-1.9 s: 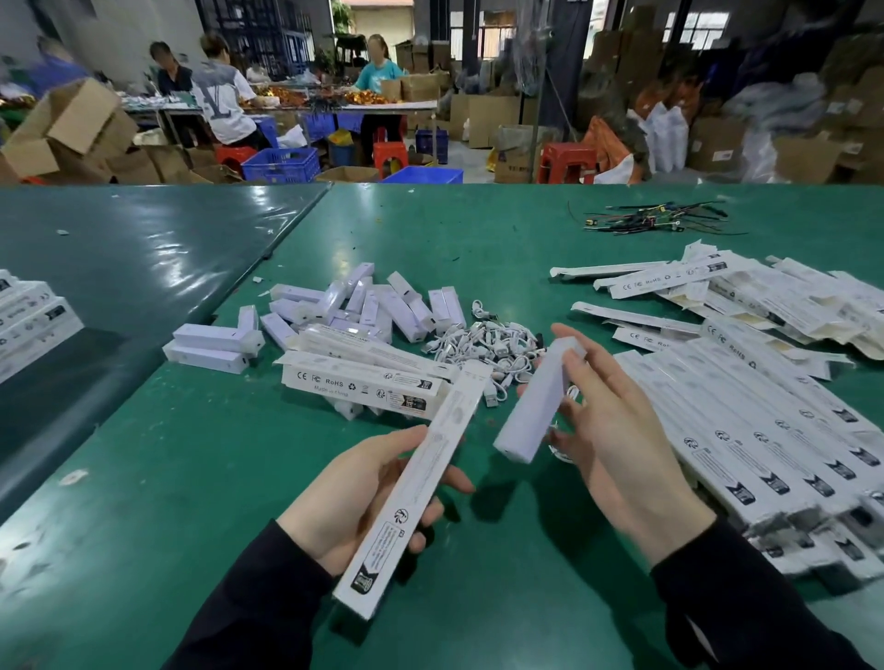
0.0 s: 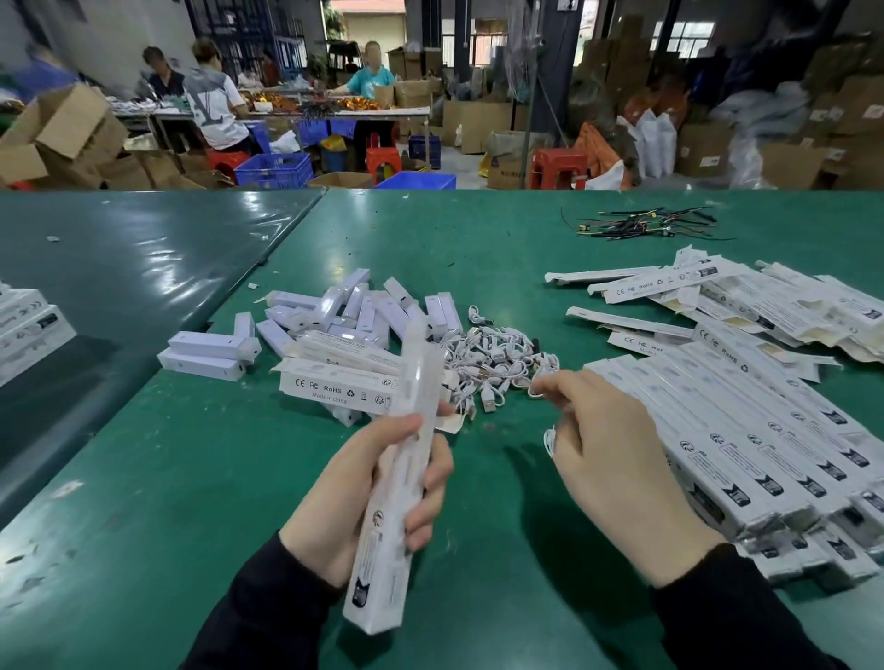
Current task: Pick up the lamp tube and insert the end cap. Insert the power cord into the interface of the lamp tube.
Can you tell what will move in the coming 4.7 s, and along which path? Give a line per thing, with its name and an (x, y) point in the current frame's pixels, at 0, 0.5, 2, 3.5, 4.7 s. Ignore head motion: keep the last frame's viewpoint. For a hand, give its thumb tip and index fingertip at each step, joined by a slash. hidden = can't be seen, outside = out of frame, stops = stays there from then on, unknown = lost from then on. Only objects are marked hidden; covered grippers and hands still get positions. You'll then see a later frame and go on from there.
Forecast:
long white printed lamp box: (396, 497) (357, 450) (403, 509) (422, 564) (454, 538)
coiled white power cord: (551, 442) (550, 461) (515, 369) (500, 441) hidden
left hand: (431, 421)/(451, 436) (334, 365)/(394, 370) (451, 410)/(465, 422) (476, 553)/(487, 454) (481, 458)/(484, 407)
right hand: (567, 414)/(527, 386) (553, 448)/(532, 434) (535, 376)/(522, 376) (494, 432)/(494, 447) (462, 433)/(477, 400)

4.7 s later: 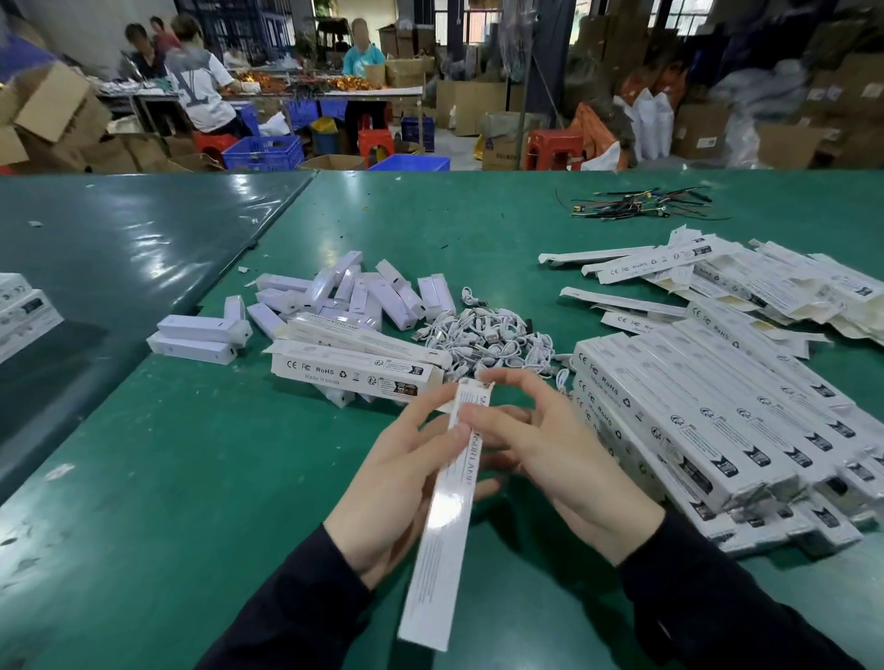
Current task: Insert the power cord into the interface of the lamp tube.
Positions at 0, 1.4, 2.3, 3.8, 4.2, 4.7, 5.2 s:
long white printed lamp box: (447, 514) (484, 506) (465, 541) (345, 509) (372, 403) (349, 410) (401, 380)
left hand: (473, 435)/(476, 386) (496, 458)/(470, 363) (493, 478)/(500, 440) (436, 398)/(480, 411) (297, 348)/(317, 336) (296, 361)/(271, 352) (293, 360)/(306, 340)
right hand: (455, 411)/(470, 378) (468, 393)/(472, 371) (486, 373)/(452, 405) (449, 423)/(431, 389) (456, 402)/(436, 436) (418, 460)/(404, 407) (495, 404)/(467, 382)

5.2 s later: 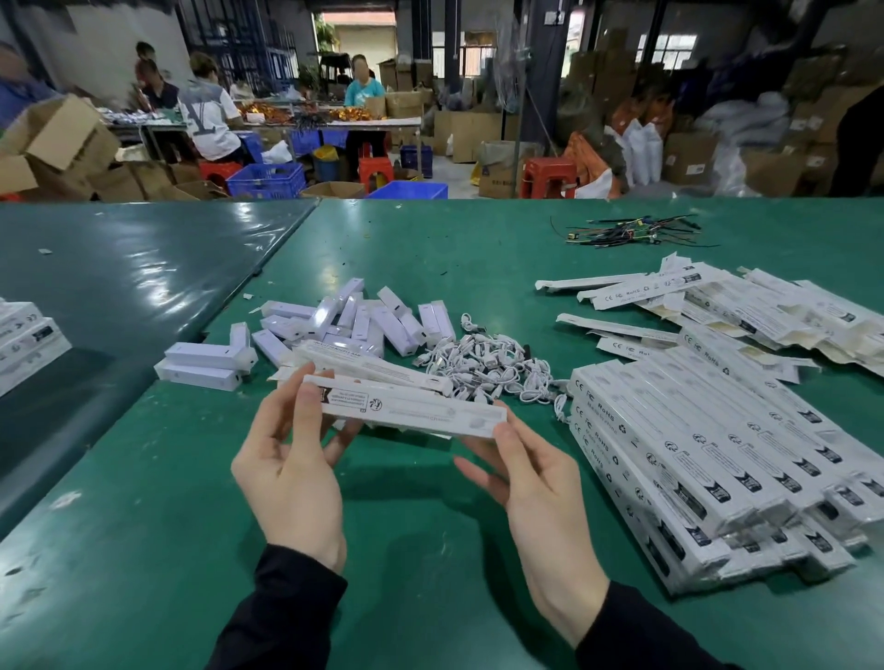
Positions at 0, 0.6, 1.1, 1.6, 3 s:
long white printed lamp box: (405, 407) (463, 415) (538, 351) (766, 382) (819, 420)
left hand: (301, 389)/(313, 369) (498, 535)/(492, 475) (453, 444)/(428, 441) (431, 435)/(431, 449) (433, 435)/(442, 469)
right hand: (495, 430)/(468, 409) (437, 449)/(442, 388) (530, 388)/(553, 309) (804, 408)/(778, 374) outside/(883, 352)

